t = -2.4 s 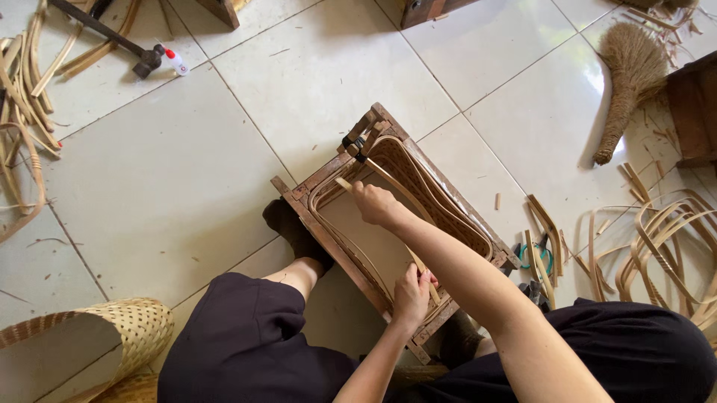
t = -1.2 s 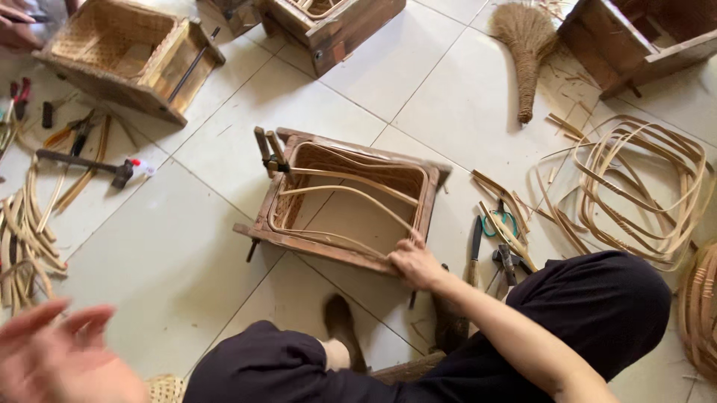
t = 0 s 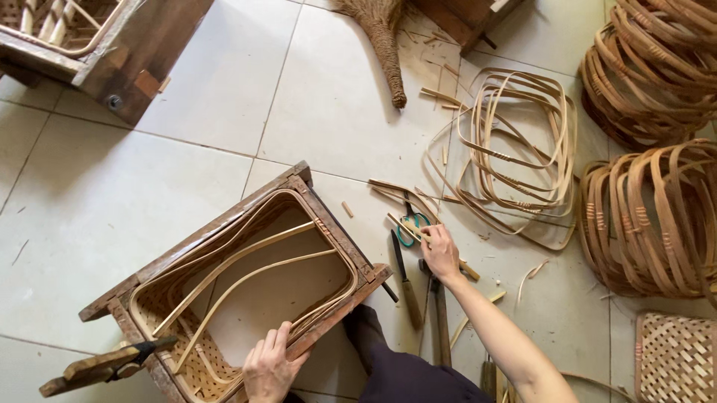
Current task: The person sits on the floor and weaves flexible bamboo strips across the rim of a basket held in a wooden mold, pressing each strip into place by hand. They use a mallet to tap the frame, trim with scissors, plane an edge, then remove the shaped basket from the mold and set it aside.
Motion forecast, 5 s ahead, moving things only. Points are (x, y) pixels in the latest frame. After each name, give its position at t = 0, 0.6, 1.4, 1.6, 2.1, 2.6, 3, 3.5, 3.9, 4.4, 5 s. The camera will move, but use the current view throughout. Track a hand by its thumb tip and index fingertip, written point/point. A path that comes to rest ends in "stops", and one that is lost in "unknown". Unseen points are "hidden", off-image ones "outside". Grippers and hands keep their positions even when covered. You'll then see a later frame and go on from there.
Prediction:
wooden mold with woven basket: (241, 297) (245, 299) (250, 291) (252, 288) (253, 284) (252, 284) (258, 282) (262, 278) (259, 277) (257, 288) (245, 296)
square-headed hammer: (440, 308) (436, 296) (401, 233) (388, 225) (393, 263) (399, 297) (377, 244) (303, 186) (194, 257) (245, 204) (362, 206)
left hand: (306, 355)/(286, 317) (311, 349)/(295, 311) (318, 333)/(299, 306) (319, 338)/(300, 305) (318, 337)/(299, 305) (317, 337)/(299, 306) (319, 338)/(301, 306) (319, 334)/(301, 304) (322, 325)/(300, 304) (321, 339)/(302, 306) (334, 337)/(310, 315)
right hand: (420, 234)/(421, 226) (433, 278)/(447, 273) (369, 254)/(341, 248) (351, 256)/(326, 251) (395, 262)/(383, 243) (400, 295)/(381, 276) (370, 247)/(367, 239) (306, 184)/(288, 161) (185, 262)/(127, 265) (241, 207)/(211, 196) (346, 192)/(349, 178)

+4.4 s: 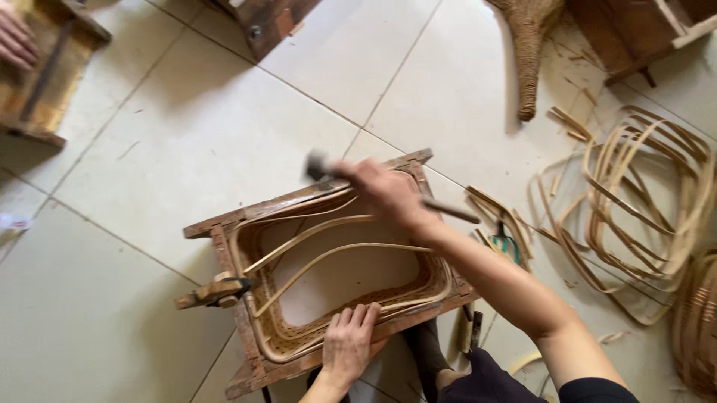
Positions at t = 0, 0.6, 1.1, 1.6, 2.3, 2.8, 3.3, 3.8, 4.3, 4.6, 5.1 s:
wooden mold with woven basket: (338, 269) (325, 273) (334, 271) (335, 270) stops
square-headed hammer: (381, 190) (457, 220) stops
short bamboo strip: hidden (505, 218) (488, 200) (415, 264) (403, 264) (407, 262) (404, 264) (401, 268) (397, 228) stops
short bamboo strip: hidden (516, 262) (516, 262) (516, 262) (516, 262) (516, 262) (516, 262) (516, 262) (516, 262) (496, 245) (422, 249)
left hand: (383, 341)/(376, 302) (396, 343)/(379, 313) (392, 344)/(382, 312) (397, 339)/(386, 312) (358, 230)/(345, 203) (344, 201)/(342, 191) (344, 199)/(342, 192) (342, 201)/(339, 192) (365, 341)/(349, 319) (369, 351)/(354, 321) (369, 346)/(350, 317)
right hand: (357, 187)/(338, 169) (439, 197)/(447, 185) (483, 188)/(486, 185) (401, 181)/(394, 187) (374, 184)/(378, 189) (376, 195)/(384, 195) (375, 201)/(376, 197) (372, 198)/(373, 195) (470, 189)/(473, 192) (472, 227)/(477, 223) (398, 171)/(373, 174)

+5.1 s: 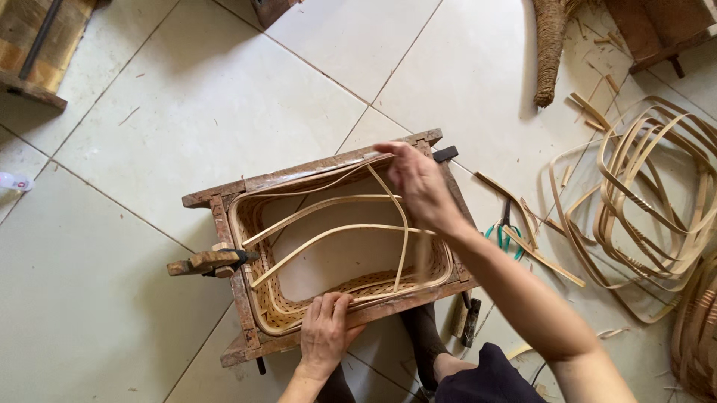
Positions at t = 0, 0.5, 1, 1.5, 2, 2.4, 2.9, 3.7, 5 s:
short bamboo strip: (422, 229) (361, 241) (374, 245) (374, 241) (374, 242) (356, 239) stops
short bamboo strip: (510, 197) (510, 197) (510, 197) (510, 197) (510, 197) (510, 197) (510, 197) (510, 197) (480, 190)
left hand: (365, 325)/(348, 295) (367, 327)/(350, 305) (327, 187)/(325, 170) (328, 182)/(326, 172) (328, 179)/(327, 171) (299, 196)/(295, 182) (296, 195)/(293, 184) (290, 192)/(291, 185) (355, 337)/(339, 314)
right hand: (404, 150)/(378, 153) (364, 165)/(358, 176) (364, 186)/(368, 180) (356, 187)/(360, 183) (351, 190)/(354, 184) (314, 202)/(303, 161) (311, 188)/(296, 159) (302, 189)/(293, 161) (482, 103)/(471, 101)

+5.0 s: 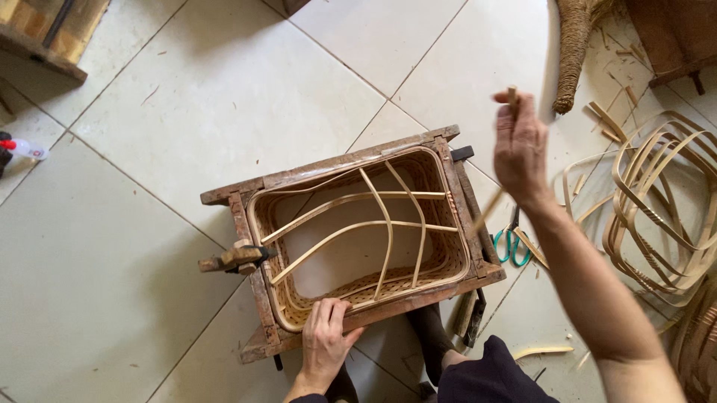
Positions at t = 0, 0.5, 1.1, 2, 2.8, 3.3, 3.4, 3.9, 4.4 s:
wooden clamp with black binding: (237, 259) (237, 259) (237, 259) (237, 259) (552, 161) (521, 196) stops
short bamboo strip: (499, 193) (366, 252) (376, 252) (362, 239) stops
left hand: (361, 330)/(347, 306) (369, 325)/(347, 309) (323, 184)/(319, 175) (317, 187)/(316, 168) (293, 189)/(290, 183) (298, 192)/(295, 185) (298, 193)/(295, 185) (296, 188)/(295, 186) (286, 203)/(287, 193)
right hand: (508, 106)/(496, 103) (350, 175)/(351, 181) (356, 190)/(358, 188) (250, 237)/(223, 227) (497, 106)/(499, 102) (317, 179)/(302, 152) (318, 179)/(304, 153) (317, 180)/(309, 160) (447, 163)/(433, 147)

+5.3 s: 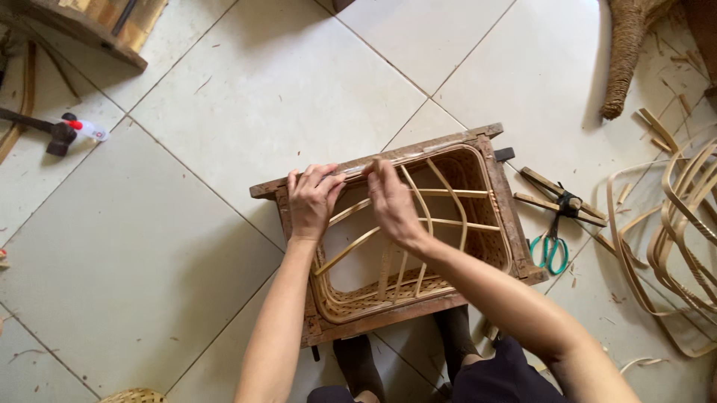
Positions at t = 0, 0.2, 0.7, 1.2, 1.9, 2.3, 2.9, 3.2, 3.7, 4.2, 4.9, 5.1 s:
square-headed hammer: (514, 209) (514, 209) (514, 209) (514, 209) (514, 209) (514, 209) (539, 181) (426, 201) (357, 205) (400, 195) (480, 185) (506, 188)
left hand: (343, 182)/(341, 176) (344, 182)/(342, 177) (344, 182)/(341, 176) (337, 185)/(338, 177) (305, 299)/(287, 274) (318, 294)/(293, 261) (320, 279)/(294, 256) (322, 280)/(294, 257) (321, 280)/(295, 256) (322, 280)/(295, 257) (317, 286)/(291, 265) (318, 285)/(291, 265)
right hand: (373, 170)/(366, 174) (362, 185)/(361, 186) (367, 201)/(369, 196) (359, 200)/(354, 176) (498, 291)/(514, 282) (507, 235)/(519, 214) (531, 212)/(531, 209) (445, 245)/(435, 238) (391, 228)/(386, 197) (431, 228)/(424, 193) (497, 225)/(497, 189) (511, 222)/(517, 187)

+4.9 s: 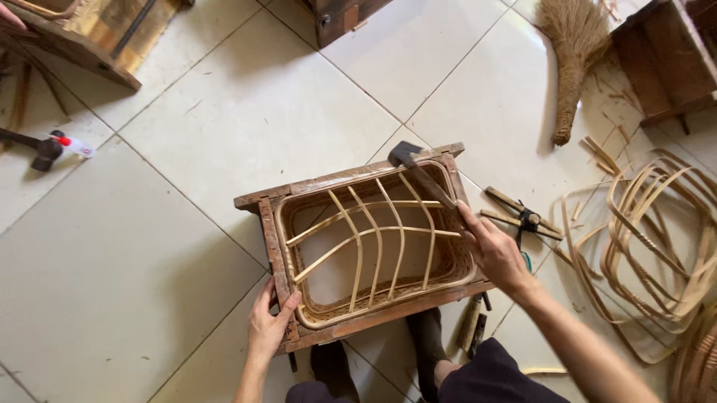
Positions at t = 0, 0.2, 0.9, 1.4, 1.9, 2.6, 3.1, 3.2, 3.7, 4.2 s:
wooden mold with woven basket: (372, 246) (374, 248) (363, 247) (359, 241) (364, 239) (373, 235) (378, 232) (379, 232) (378, 236) (370, 255)
square-headed hammer: (443, 197) (464, 199) (499, 258) (512, 322) (465, 324) (369, 338) (347, 268) (346, 267) (324, 218) (520, 178)
left hand: (296, 297)/(272, 279) (297, 297)/(272, 279) (289, 301)/(270, 283) (292, 300)/(269, 279) (295, 295)/(270, 273) (253, 281)/(271, 269) (303, 289)/(279, 267) (304, 290)/(281, 269) (302, 292)/(281, 270) (268, 281)/(270, 264)
right hand: (462, 236)/(460, 203) (474, 233)/(477, 201) (511, 303)/(518, 274) (516, 356)/(527, 328) (505, 370)/(502, 338) (431, 336)/(391, 327) (391, 290)/(368, 264) (386, 287)/(366, 260) (356, 242)/(336, 214) (518, 202)/(531, 191)

